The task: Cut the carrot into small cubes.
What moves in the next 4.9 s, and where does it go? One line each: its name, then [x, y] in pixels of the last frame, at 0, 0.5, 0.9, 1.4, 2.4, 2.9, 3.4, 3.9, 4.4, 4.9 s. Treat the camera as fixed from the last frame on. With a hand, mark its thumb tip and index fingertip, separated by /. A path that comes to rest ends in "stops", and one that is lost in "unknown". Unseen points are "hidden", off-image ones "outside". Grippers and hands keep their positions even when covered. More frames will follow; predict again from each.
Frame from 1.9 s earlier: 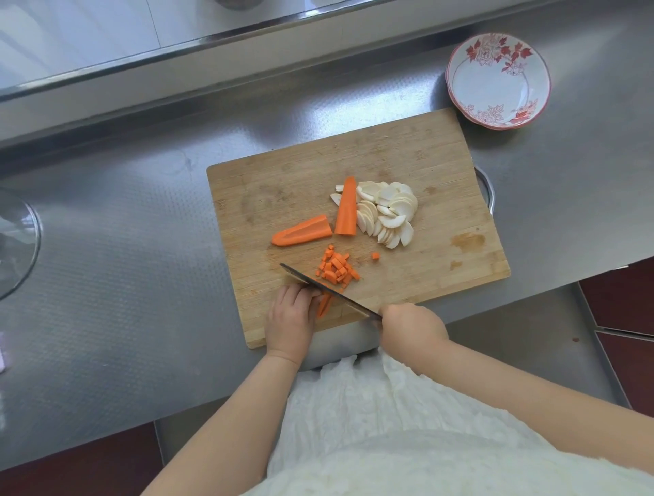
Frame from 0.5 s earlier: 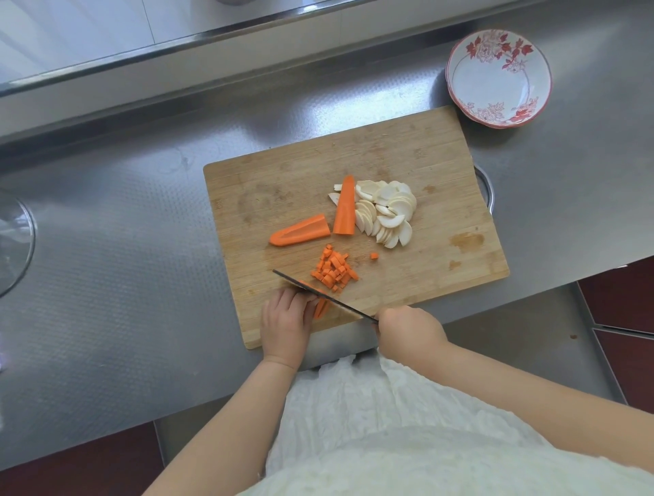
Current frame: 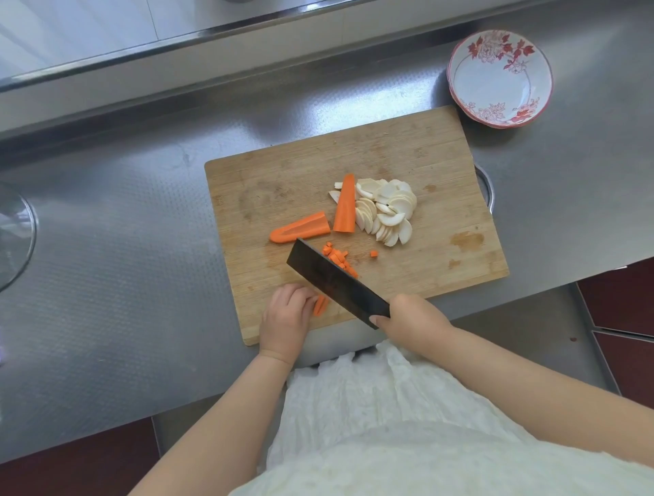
black-bladed cleaver: [339, 285] [329, 300] [324, 300] [337, 290] [328, 303] [335, 292] [326, 302] [322, 306] [311, 300] [322, 294]
left hand: [311, 295]/[311, 298] [306, 300]/[305, 301] [308, 299]/[306, 301] [309, 299]/[307, 303] [307, 301]/[304, 303] [307, 303]/[305, 305] [302, 309]/[300, 309] [305, 305]/[302, 307] [305, 306]/[302, 307] [291, 310]/[291, 310]
right hand: [372, 314]/[383, 316] [380, 322]/[385, 325] [387, 330]/[385, 330] [374, 316]/[386, 325] [371, 323]/[380, 329] [367, 319]/[382, 329] [366, 326]/[377, 335] [370, 329]/[377, 335] [367, 329]/[368, 332] [357, 322]/[363, 329]

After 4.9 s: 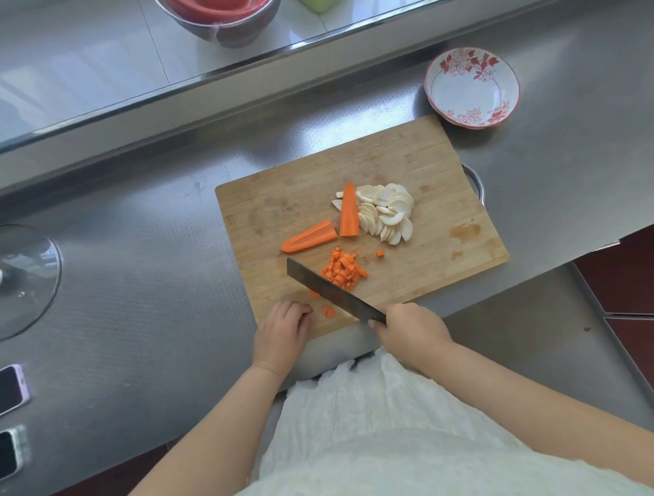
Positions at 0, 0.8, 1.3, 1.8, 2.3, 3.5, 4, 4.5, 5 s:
black-bladed cleaver: [336, 294] [345, 288] [347, 293] [367, 271] [369, 268] [369, 283] [366, 296] [364, 281] [369, 262]
pile of diced carrot: [343, 270] [353, 263] [353, 264] [365, 241] stops
carrot half with rounded tip: [310, 237] [310, 237] [310, 237] [311, 236] [302, 246] hidden [306, 267] [291, 271] [336, 285]
left hand: [309, 312]/[308, 314] [300, 301]/[300, 304] [262, 290]/[262, 288] [301, 252]/[292, 230] [298, 252]/[289, 237] [368, 239]/[365, 264] [307, 276]/[300, 258] [287, 284]/[274, 273] [318, 294]/[324, 277]
right hand: [373, 315]/[379, 323] [377, 315]/[388, 322] [383, 315]/[396, 323] [398, 298]/[411, 310] [396, 294]/[408, 305] [430, 299]/[420, 274] [407, 300]/[401, 294] [399, 292]/[405, 302] [400, 278]/[403, 286]

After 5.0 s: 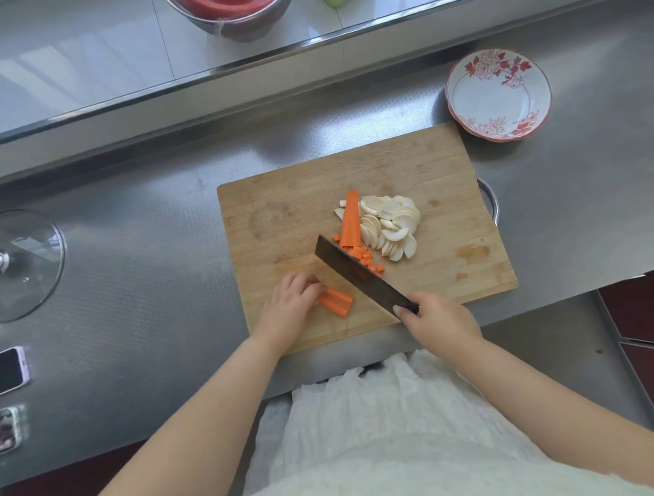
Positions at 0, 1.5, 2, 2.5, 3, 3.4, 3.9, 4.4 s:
black-bladed cleaver: [366, 279] [358, 299] [347, 287] [330, 294] [332, 291] [329, 286] [325, 283] [337, 297]
left hand: [312, 305]/[320, 289] [346, 249]/[333, 261] [274, 253]/[284, 260] [330, 300]/[324, 298] [332, 297]/[325, 296] [330, 296]/[327, 299] [330, 298]/[327, 299] [374, 271]/[342, 280]
right hand: [396, 301]/[399, 308] [409, 342]/[407, 312] [393, 307]/[386, 300] [385, 310]/[378, 314] [388, 314]/[381, 315] [401, 319]/[388, 323] [391, 316]/[383, 319] [389, 324]/[381, 326]

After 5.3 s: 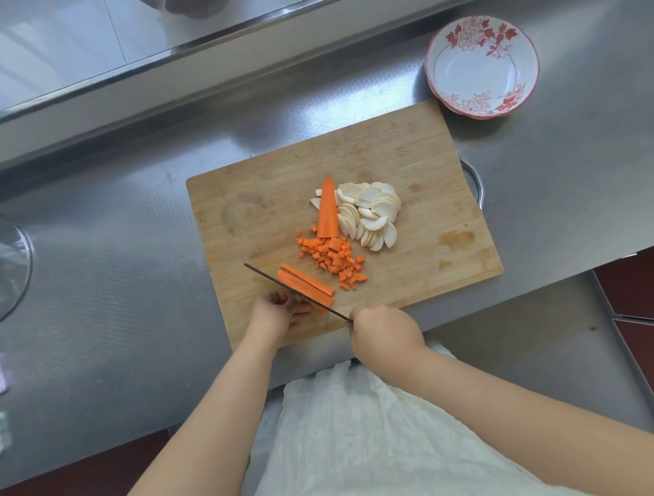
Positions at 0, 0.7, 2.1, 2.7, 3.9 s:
black-bladed cleaver: [299, 294] [303, 291] [305, 286] [313, 289] [310, 277]
carrot half with rounded tip: [306, 287] [306, 287] [304, 285] [312, 299] [302, 286]
left hand: [297, 297]/[296, 297] [298, 294]/[299, 297] [288, 292]/[291, 296] [337, 272]/[321, 286] [300, 283]/[288, 290]
right hand: [363, 319]/[359, 324] [362, 318]/[358, 322] [370, 320]/[362, 323] [373, 321]/[361, 325] [351, 309]/[354, 317]

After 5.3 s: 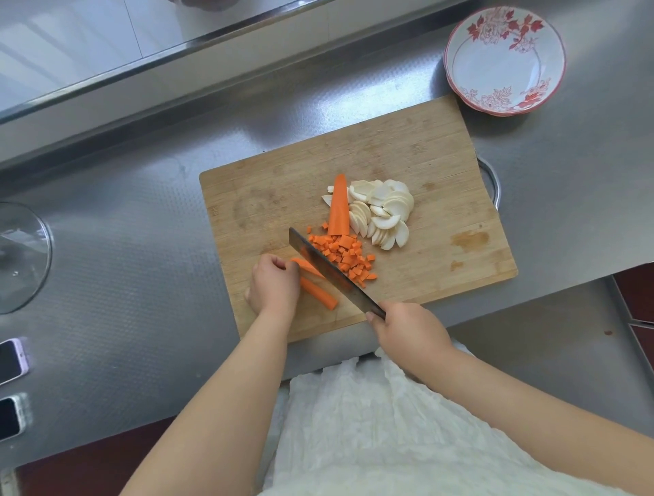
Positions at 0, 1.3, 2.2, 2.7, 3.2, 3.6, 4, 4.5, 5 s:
black-bladed cleaver: [336, 275] [312, 283] [312, 282] [312, 280] [313, 282] [309, 279] [304, 277] [318, 275] [312, 291]
left hand: [286, 261]/[286, 266] [313, 293]/[306, 292] [312, 293]/[304, 290] [311, 296]/[305, 290] [309, 294]/[301, 289] [309, 294]/[302, 289] [308, 289]/[303, 285] [305, 293]/[305, 292] [263, 219]/[268, 223]
right hand: [370, 308]/[379, 325] [368, 310]/[362, 314] [368, 311]/[364, 315] [370, 312]/[366, 316] [374, 311]/[367, 316] [373, 304]/[367, 310] [370, 309]/[364, 309] [368, 299]/[374, 305] [376, 310]/[369, 305]

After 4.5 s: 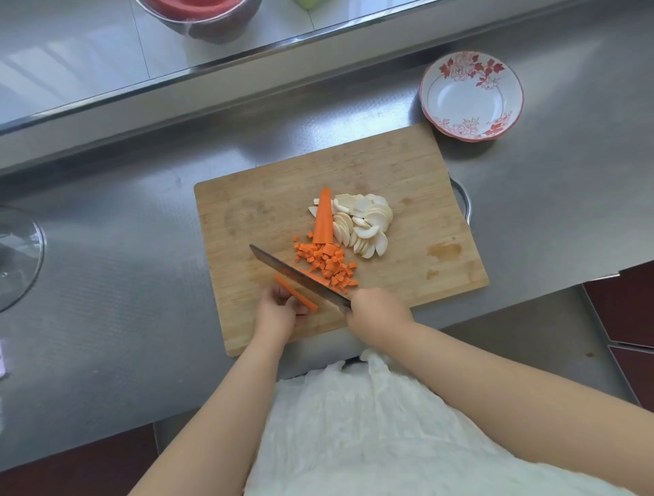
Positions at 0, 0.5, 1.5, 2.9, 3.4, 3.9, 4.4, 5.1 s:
black-bladed cleaver: [301, 278] [295, 293] [347, 239] [298, 274] [296, 272] [287, 279] [297, 273] [282, 289]
carrot half with rounded tip: [296, 292] [302, 283] [308, 284] [286, 288] [288, 283] [288, 283] [289, 286] [282, 289]
left hand: [290, 297]/[289, 296] [251, 220]/[255, 225] [303, 300]/[301, 266] [289, 301]/[276, 289] [292, 292]/[285, 288] [285, 287]/[282, 287] [287, 288]/[286, 291] [281, 299]/[281, 289]
right hand: [348, 302]/[354, 308] [355, 312]/[349, 308] [371, 281]/[369, 283] [340, 296]/[338, 295] [338, 298]/[335, 293] [344, 309]/[336, 306] [333, 309]/[337, 315] [339, 320]/[333, 320]

